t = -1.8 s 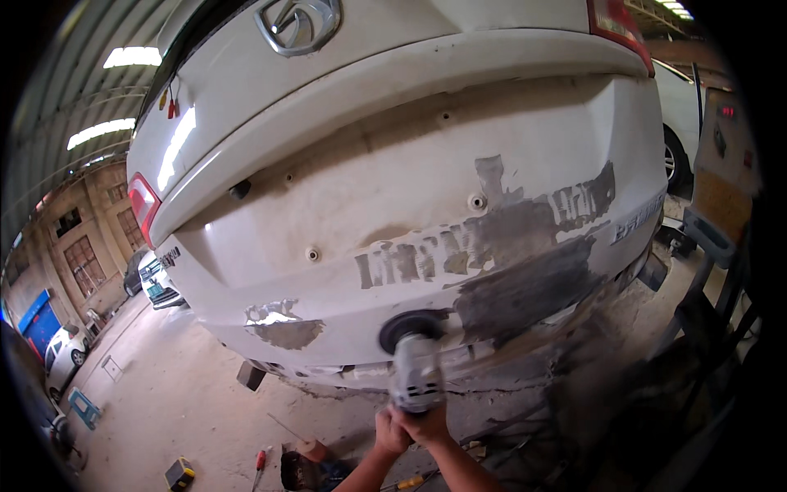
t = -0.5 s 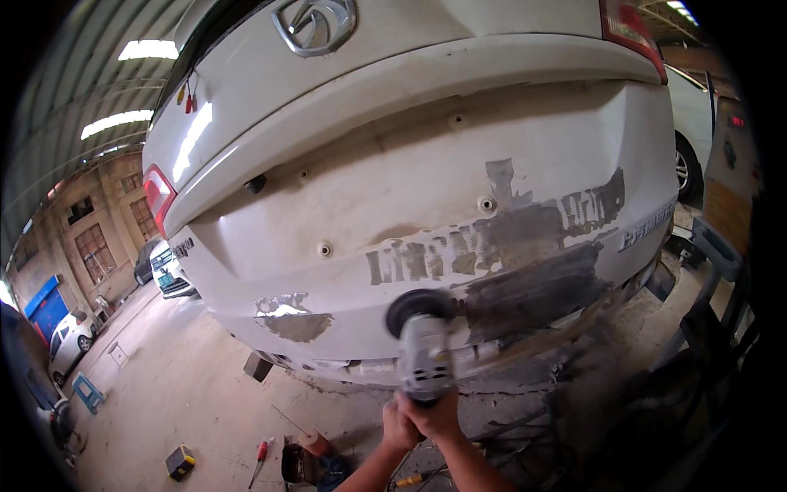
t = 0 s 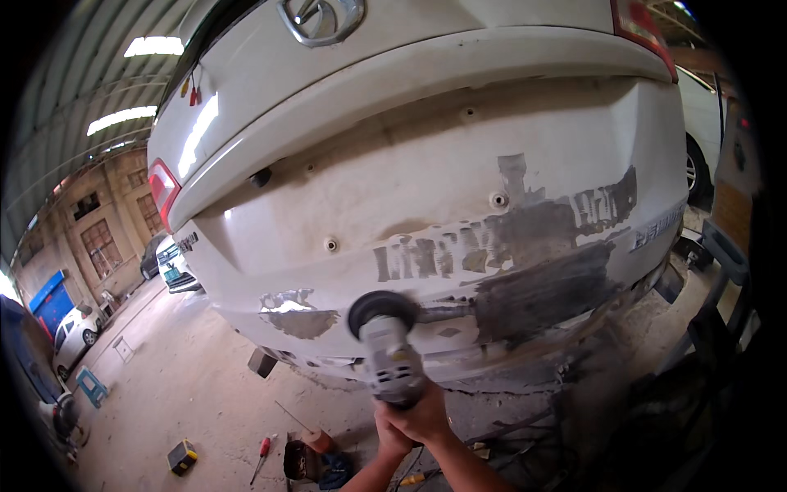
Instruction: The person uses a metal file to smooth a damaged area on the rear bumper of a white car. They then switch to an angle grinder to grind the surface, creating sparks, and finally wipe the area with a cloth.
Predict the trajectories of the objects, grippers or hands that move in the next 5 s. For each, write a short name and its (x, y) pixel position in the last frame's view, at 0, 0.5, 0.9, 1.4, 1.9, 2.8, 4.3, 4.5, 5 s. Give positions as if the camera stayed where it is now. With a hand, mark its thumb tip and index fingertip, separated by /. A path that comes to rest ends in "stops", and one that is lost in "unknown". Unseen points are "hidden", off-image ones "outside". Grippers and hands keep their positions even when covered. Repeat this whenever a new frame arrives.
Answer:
gray angle grinder with black disc: (389, 351) (380, 353) (398, 352) (457, 338) (432, 350) (437, 365) (396, 386) (408, 390) (379, 385)
left hand: (406, 410)/(412, 395) (411, 409)/(405, 391) (419, 397)/(434, 396) (427, 402)/(433, 396) (434, 404)/(438, 396) (411, 418)/(415, 413) (377, 425)/(367, 404) (373, 423)/(364, 401) (360, 425)/(354, 406)
right hand: (384, 399)/(395, 382) (380, 403)/(393, 378) (399, 400)/(412, 381) (421, 390)/(427, 381) (417, 401)/(428, 387) (402, 411)/(412, 395) (367, 420)/(382, 400) (364, 422)/(375, 399) (354, 418)/(364, 402)

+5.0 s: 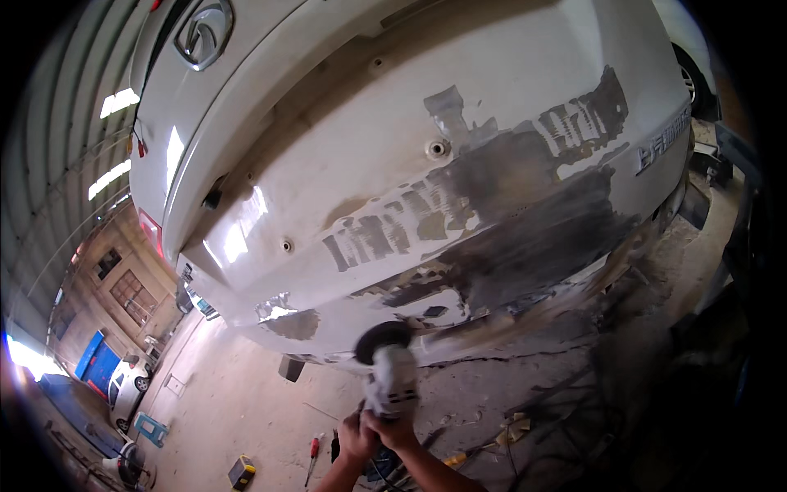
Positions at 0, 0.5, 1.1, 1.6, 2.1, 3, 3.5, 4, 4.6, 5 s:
gray angle grinder with black disc: (391, 373) (392, 379) (370, 368) (388, 352) (354, 352) (368, 357) (436, 346) (417, 362) (396, 368) (387, 367)
left hand: (377, 416)/(372, 397) (375, 420)/(369, 401) (376, 415)/(373, 403) (383, 413)/(376, 402) (371, 403)/(382, 389) (384, 413)/(396, 394) (413, 405)/(417, 397) (421, 412)/(420, 402) (419, 415)/(418, 405) (410, 413)/(416, 408)
right hand: (366, 411)/(376, 393) (365, 417)/(378, 390) (357, 409)/(364, 397) (357, 404)/(364, 391) (349, 403)/(359, 381) (366, 403)/(376, 390) (401, 397)/(410, 380) (402, 405)/(410, 391) (396, 413)/(405, 390) (388, 410)/(397, 396)

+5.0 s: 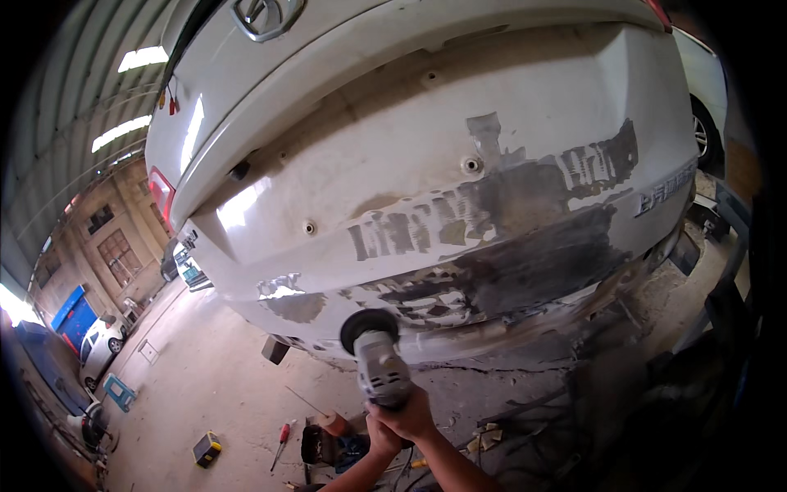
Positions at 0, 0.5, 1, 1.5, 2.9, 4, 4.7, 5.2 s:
gray angle grinder with black disc: (379, 359) (421, 348) (393, 359) (464, 347) (496, 328) (487, 336) (502, 337) (458, 355)
left hand: (395, 407)/(400, 402) (395, 410)/(404, 403) (404, 411)/(410, 406) (422, 402)/(422, 400) (455, 390)/(453, 392) (457, 394)/(457, 389) (464, 392)/(458, 393) (461, 401)/(456, 399)
right hand: (376, 401)/(385, 388) (386, 395)/(393, 387) (388, 403)/(395, 394) (419, 391)/(428, 378) (460, 373)/(466, 362) (464, 382)/(470, 365) (465, 382)/(474, 363) (452, 397)/(460, 374)

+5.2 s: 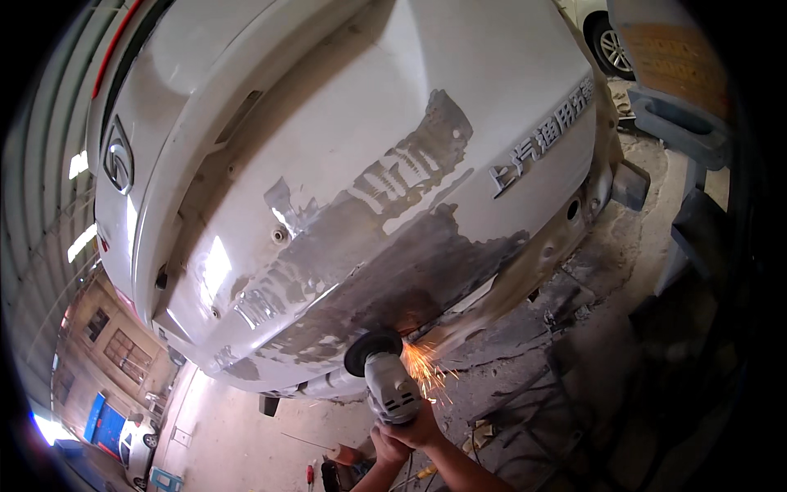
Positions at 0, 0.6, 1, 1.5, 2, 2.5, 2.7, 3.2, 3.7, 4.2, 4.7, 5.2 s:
gray angle grinder with black disc: (386, 379) (416, 345) (391, 349) (373, 348) (404, 325) (350, 355) (376, 331) (352, 342) (354, 333) (330, 359) (401, 313) (377, 316)
left hand: (403, 419)/(405, 417) (395, 397)/(401, 398) (405, 398)/(407, 382) (405, 400)/(401, 382) (399, 390)/(411, 379) (399, 399)/(396, 375) (396, 396)/(389, 376) (381, 395)/(377, 376) (391, 392)/(375, 375) (380, 398)/(370, 382) (407, 388)/(394, 367) (391, 390)/(394, 370)
right hand: (384, 420)/(391, 397) (387, 402)/(395, 382) (381, 399)/(388, 376) (373, 401)/(384, 372) (378, 389)/(387, 372) (363, 404)/(371, 379) (365, 396)/(373, 372) (354, 400)/(365, 374) (350, 399)/(362, 372) (346, 408)/(360, 381) (380, 383)/(390, 363) (377, 382)/(386, 364)

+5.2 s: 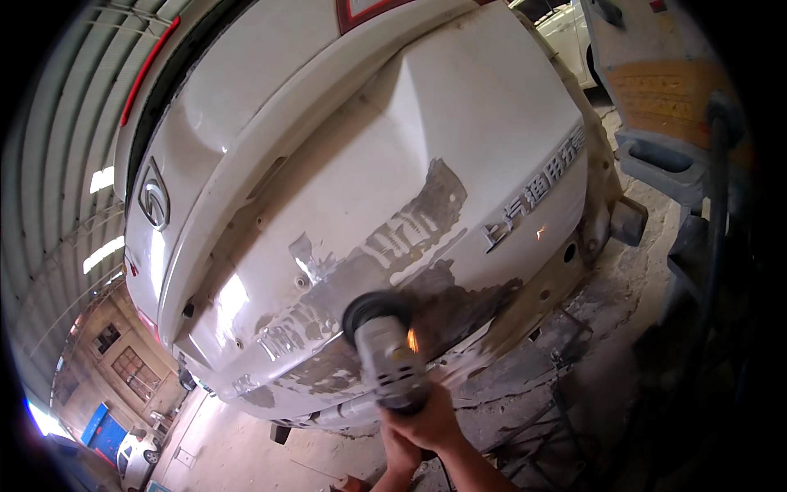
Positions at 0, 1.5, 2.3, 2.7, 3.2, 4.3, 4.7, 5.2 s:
gray angle grinder with black disc: (387, 353) (429, 357) (441, 354) (467, 345) (514, 323) (467, 352) (461, 364) (419, 394)
left hand: (396, 420)/(402, 402) (425, 419)/(432, 408) (451, 426)/(446, 412) (466, 413)/(454, 401) (488, 396)/(467, 389) (450, 420)/(438, 416) (444, 427)/(429, 419) (428, 443)/(416, 425)
right hand: (383, 410)/(393, 396) (418, 408)/(426, 398) (430, 408)/(435, 392) (456, 392)/(461, 373) (486, 368)/(488, 357) (442, 401)/(447, 389) (433, 411)/(445, 382) (408, 431)/(417, 408)

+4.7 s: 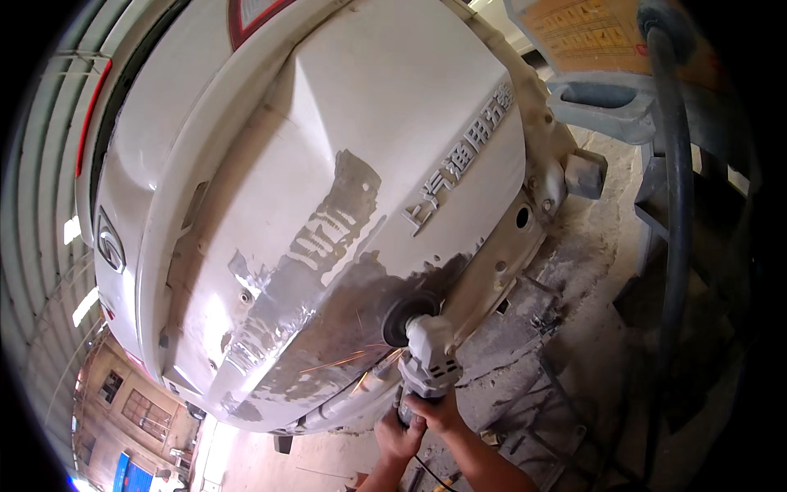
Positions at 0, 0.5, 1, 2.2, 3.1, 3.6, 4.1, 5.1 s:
gray angle grinder with black disc: (425, 351) (390, 387) (377, 398) (376, 404) (349, 412) (358, 409) (343, 395) (362, 381)
left hand: (421, 416)/(408, 409) (409, 434)/(397, 417) (391, 438)/(389, 429) (374, 454)/(369, 440) (368, 453)/(368, 437) (374, 445)/(378, 436) (353, 435)/(362, 424) (362, 434)/(375, 425)
right hand: (402, 403)/(410, 372) (384, 426)/(389, 402) (371, 434)/(376, 413) (352, 451)/(358, 423) (348, 449)/(352, 429) (351, 448)/(357, 428) (336, 443)/(342, 420) (344, 436)/(349, 417)

